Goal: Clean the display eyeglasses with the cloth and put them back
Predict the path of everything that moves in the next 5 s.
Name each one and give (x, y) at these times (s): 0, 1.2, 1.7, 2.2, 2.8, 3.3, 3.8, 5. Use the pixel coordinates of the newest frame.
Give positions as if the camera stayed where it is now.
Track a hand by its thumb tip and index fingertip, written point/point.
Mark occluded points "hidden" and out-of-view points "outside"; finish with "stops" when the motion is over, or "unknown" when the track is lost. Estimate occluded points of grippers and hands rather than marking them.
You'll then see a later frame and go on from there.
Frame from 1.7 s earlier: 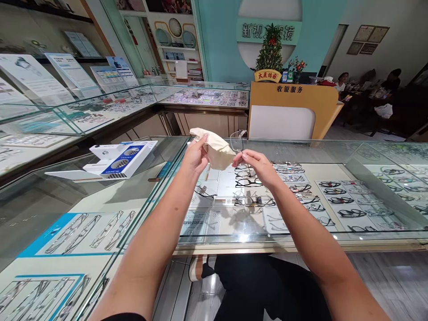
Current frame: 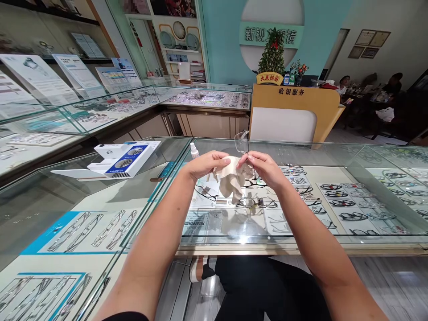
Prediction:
cream cleaning cloth: (231, 177) (250, 157) (248, 174) (246, 174) (244, 173) (239, 167) (245, 165) (235, 159)
thin black-rimmed eyeglasses: (242, 152) (262, 144) (257, 145) (255, 145) (254, 148) (252, 149) (254, 146) (242, 146)
left hand: (234, 161)/(230, 169) (252, 158)/(245, 162) (254, 162)/(252, 155) (257, 163)/(254, 163) (254, 158)/(254, 159) (248, 151)/(248, 155) (255, 159)/(252, 156) (238, 147)/(240, 153)
right hand: (246, 155)/(239, 165) (253, 145)/(246, 147) (252, 148)/(243, 150) (251, 149)/(239, 149) (251, 149)/(245, 150) (249, 152)/(247, 156) (251, 150)/(249, 151) (242, 161)/(243, 167)

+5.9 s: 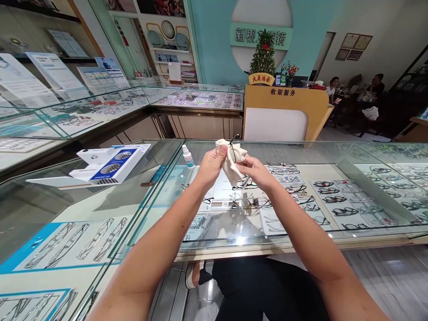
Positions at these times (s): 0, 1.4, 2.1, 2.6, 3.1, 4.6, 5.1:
cream cleaning cloth: (231, 160) (225, 159) (220, 163) (215, 158) stops
thin black-rimmed eyeglasses: (234, 148) (233, 149) (251, 149) (238, 156) (238, 154) (237, 85) (234, 88)
left hand: (228, 145)/(235, 157) (216, 137)/(223, 150) (219, 155)/(209, 168) (238, 159)/(231, 140) (244, 161)/(232, 144) (225, 97)/(200, 72) (228, 99)/(197, 74)
right hand: (232, 165)/(229, 164) (230, 165)/(231, 167) (249, 146)/(251, 152) (240, 159)/(243, 165) (244, 154)/(246, 165) (262, 100)/(271, 81) (255, 102)/(263, 88)

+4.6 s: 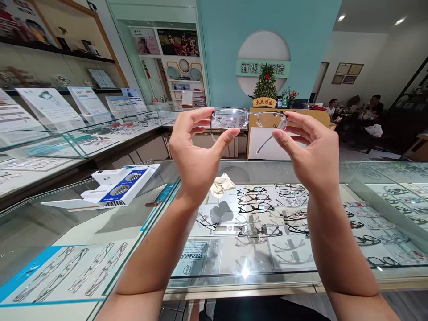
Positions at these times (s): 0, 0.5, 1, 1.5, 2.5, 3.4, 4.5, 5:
left hand: (239, 130)/(217, 110) (241, 132)/(214, 112) (243, 133)/(218, 110) (242, 128)/(219, 110) (241, 128)/(211, 98) (242, 132)/(207, 102) stops
right hand: (273, 131)/(279, 113) (266, 133)/(272, 118) (266, 134)/(269, 122) (276, 129)/(284, 109) (271, 129)/(278, 97) (266, 132)/(274, 100) (269, 132)/(275, 105) (290, 126)/(277, 105)

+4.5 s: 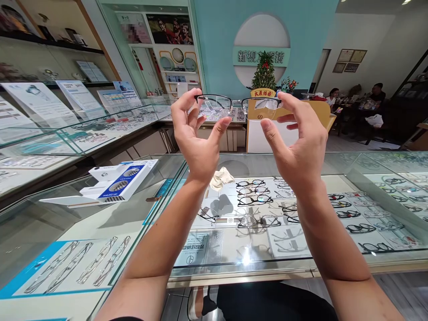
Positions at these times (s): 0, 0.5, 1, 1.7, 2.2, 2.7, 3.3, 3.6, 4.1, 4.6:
thin black-rimmed eyeglasses: (238, 105) (238, 106) (238, 106) (241, 110) (243, 110) (251, 121) (251, 140) (249, 141) (249, 135) (245, 127)
left hand: (229, 128)/(198, 93) (227, 128)/(198, 91) (228, 125)/(195, 95) (232, 133)/(194, 96) (232, 131)/(208, 98) (237, 133)/(222, 99) (250, 145)/(242, 113) (254, 147)/(244, 111) (252, 134)/(235, 104) (259, 133)/(245, 146)
right hand: (263, 123)/(270, 94) (285, 116)/(272, 94) (286, 111)/(272, 97) (282, 109)/(276, 105) (284, 109)/(273, 103) (277, 111)/(269, 110) (254, 145)/(258, 150) (251, 145)/(254, 150) (250, 140)/(252, 143) (242, 135)/(244, 139)

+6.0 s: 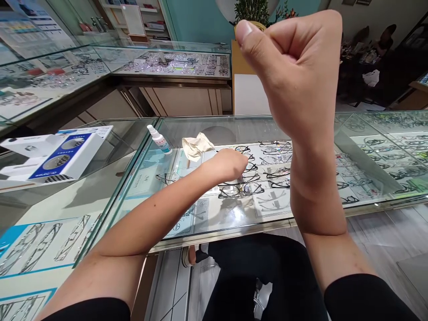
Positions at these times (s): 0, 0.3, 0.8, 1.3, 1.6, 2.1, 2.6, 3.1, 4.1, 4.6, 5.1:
thin black-rimmed eyeglasses: (247, 159) (247, 158) (247, 157) (223, 119) (205, 126) (212, 137) (212, 136) (214, 137) (205, 129) (214, 135) (218, 137)
left hand: (237, 178)/(234, 179) (235, 167)/(236, 168) (234, 166)/(236, 169) (218, 122)/(215, 127) (207, 130)/(203, 133) (214, 136)/(210, 142) (214, 140)/(208, 140) (215, 141)/(212, 142) (207, 132)/(204, 131) (217, 138)/(214, 138) (215, 136)/(218, 142)
right hand: (234, 20)/(296, 69) (231, 25)/(294, 71) (227, 24)/(290, 74) (204, 17)/(278, 91) (210, 131)/(232, 141) (212, 142)/(217, 146) (216, 140)/(222, 144) (253, 118)/(250, 118) (234, 136)/(243, 117) (210, 146)/(215, 134) (213, 147)/(214, 143)

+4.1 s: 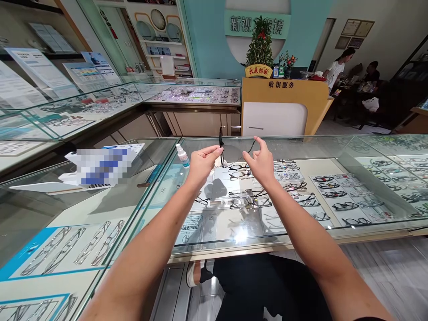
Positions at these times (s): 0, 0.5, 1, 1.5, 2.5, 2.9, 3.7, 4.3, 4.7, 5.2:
thin black-rimmed eyeglasses: (223, 147) (231, 152) (234, 154) (242, 148) (235, 154) (230, 158) (239, 151) stops
small white spray bottle: (183, 156) (183, 156) (183, 156) (183, 156) (208, 154) (215, 157) (225, 163) (215, 156) (203, 153) (199, 151)
left hand: (226, 150)/(222, 149) (234, 154)/(230, 154) (233, 153)/(233, 158) (176, 138)/(162, 135) (200, 132)/(211, 155) (216, 142)/(220, 158) (231, 154)/(225, 169) (218, 141)/(222, 159) (202, 128)/(211, 143) (200, 131)/(201, 145)
right hand: (246, 153)/(254, 138) (227, 161)/(230, 152) (229, 162)/(230, 159) (237, 155)/(234, 152) (233, 157)/(230, 162) (228, 160)/(225, 167) (236, 151)/(231, 156) stops

